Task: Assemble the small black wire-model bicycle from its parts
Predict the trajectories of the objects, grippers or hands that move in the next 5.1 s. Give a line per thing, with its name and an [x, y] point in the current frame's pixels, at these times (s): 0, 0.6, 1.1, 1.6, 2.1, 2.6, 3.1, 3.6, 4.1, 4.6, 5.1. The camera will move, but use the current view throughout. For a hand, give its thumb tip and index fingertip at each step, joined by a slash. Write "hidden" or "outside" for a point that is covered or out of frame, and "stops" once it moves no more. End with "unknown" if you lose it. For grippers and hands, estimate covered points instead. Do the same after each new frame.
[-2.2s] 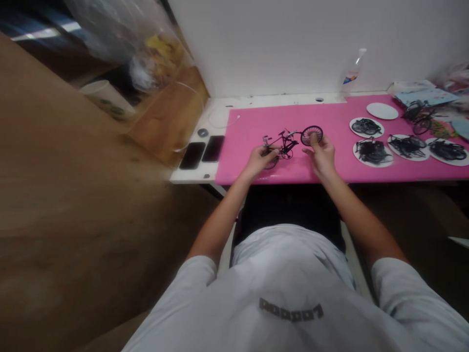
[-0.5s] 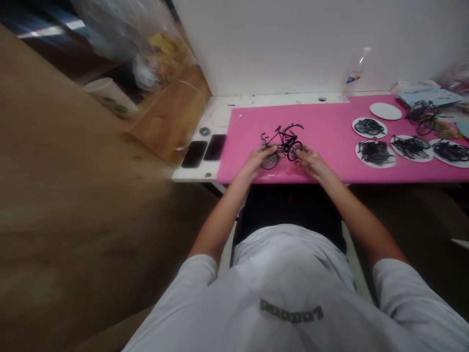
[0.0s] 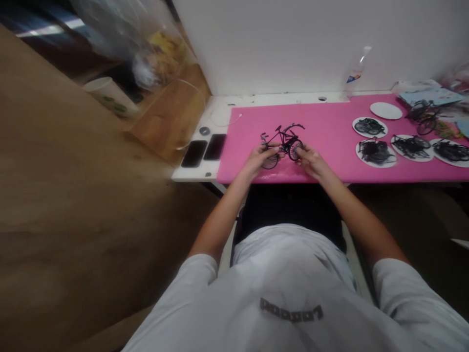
left hand: [280, 148]/[278, 144] [281, 147]/[277, 143] [278, 143]/[275, 142] [282, 146]/[279, 145] [281, 144]/[277, 144] [283, 146]/[280, 146] [284, 146]/[280, 146] [284, 148]/[280, 147] [282, 148]/[279, 148] [283, 150]/[281, 147] [282, 141]/[289, 150]
right hand: [296, 150]/[296, 147] [292, 151]/[295, 147] [294, 147]/[299, 144] [298, 143]/[306, 140] [296, 147]/[305, 140] [298, 144]/[307, 140] [296, 145]/[301, 142] [296, 146]/[303, 141] [296, 147]/[302, 142] [295, 147]/[304, 141] [298, 151]/[297, 149]

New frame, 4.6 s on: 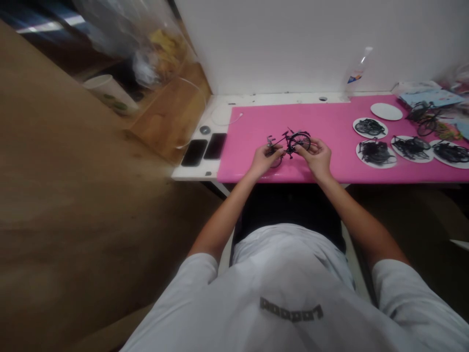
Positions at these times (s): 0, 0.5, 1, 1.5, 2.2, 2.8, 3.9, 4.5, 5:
left hand: [284, 149]/[281, 147] [283, 140]/[290, 150] [287, 148]/[287, 147] [288, 153]/[286, 146] [287, 158]/[285, 152] stops
right hand: [296, 147]/[305, 141] [298, 151]/[298, 149] [296, 155]/[287, 147] [291, 156]/[288, 154] [289, 158]/[289, 158] stops

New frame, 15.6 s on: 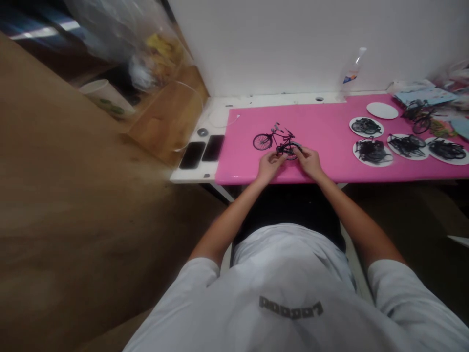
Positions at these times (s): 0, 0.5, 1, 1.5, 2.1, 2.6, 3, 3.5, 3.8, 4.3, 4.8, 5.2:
left hand: [288, 154]/[283, 152] [285, 154]/[283, 152] [283, 157]/[280, 144] [283, 159]/[279, 146] [283, 161]/[278, 146] [284, 162]/[281, 147] [284, 162]/[281, 145] [282, 159]/[282, 145] [285, 155]/[279, 148] [285, 160]/[277, 139] [282, 159]/[285, 142] [283, 157]/[286, 143]

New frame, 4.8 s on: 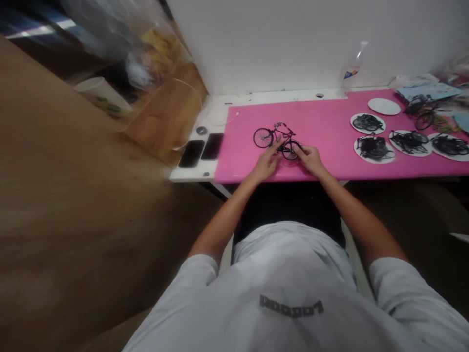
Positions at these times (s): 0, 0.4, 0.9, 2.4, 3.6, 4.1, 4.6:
small black model bicycle: [279, 141] [279, 142] [279, 142] [282, 143] [282, 154] stops
left hand: [282, 157]/[285, 139] [283, 155]/[286, 141] [282, 155]/[285, 141] [267, 141]/[268, 137] [278, 153]/[281, 152] [278, 150]/[281, 152] [276, 146]/[278, 149]
right hand: [294, 146]/[289, 153] [294, 146]/[289, 152] [294, 146]/[290, 153] [299, 142]/[294, 146] [295, 145]/[292, 151] [297, 143]/[293, 147] [282, 162]/[287, 157]

